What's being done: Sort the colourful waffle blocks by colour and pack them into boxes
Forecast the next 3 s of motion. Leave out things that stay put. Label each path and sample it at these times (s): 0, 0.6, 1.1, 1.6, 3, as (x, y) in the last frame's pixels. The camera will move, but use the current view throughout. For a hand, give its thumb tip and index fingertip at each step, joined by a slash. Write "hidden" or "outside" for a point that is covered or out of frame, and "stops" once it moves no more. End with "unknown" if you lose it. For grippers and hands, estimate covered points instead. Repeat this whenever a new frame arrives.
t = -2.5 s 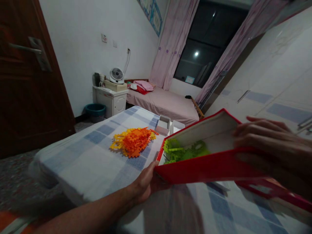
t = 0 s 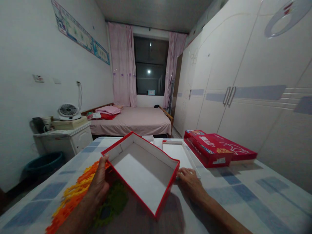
red open cardboard box: (142, 170) (185, 163) (184, 160) (170, 148) (169, 147)
left hand: (112, 157)/(115, 155) (160, 138)/(157, 136) (166, 174)/(164, 167) (164, 174)/(163, 167) (162, 177)/(165, 174)
right hand: (179, 178)/(175, 176) (205, 168)/(205, 168) (199, 160)/(197, 161) (183, 144)/(178, 149) (201, 144)/(200, 144)

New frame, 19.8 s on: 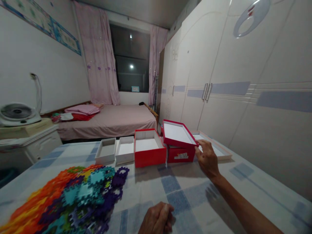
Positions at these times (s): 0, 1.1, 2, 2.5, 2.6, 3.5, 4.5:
bunch of teal waffle blocks: (83, 198) (83, 198) (83, 198) (83, 198) (83, 198) (83, 198) (91, 206)
right hand: (197, 148)/(195, 141) (186, 167)/(183, 161) (150, 177)/(147, 168) (158, 169)/(156, 166) (167, 168)/(166, 168) (165, 167)/(162, 167) (147, 187)/(143, 181)

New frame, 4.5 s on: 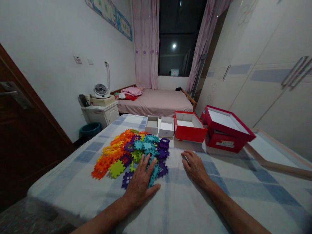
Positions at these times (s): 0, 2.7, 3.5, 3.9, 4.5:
bunch of purple waffle blocks: (158, 156) (156, 156) (155, 164) stops
bunch of teal waffle blocks: (150, 153) (165, 158) stops
pile of orange and yellow waffle blocks: (113, 152) (116, 147) (121, 147) (131, 146) (124, 151)
left hand: (156, 184)/(156, 160) (145, 140)/(139, 133) (153, 136)/(152, 131) (141, 134)/(138, 131) (162, 141)/(162, 131)

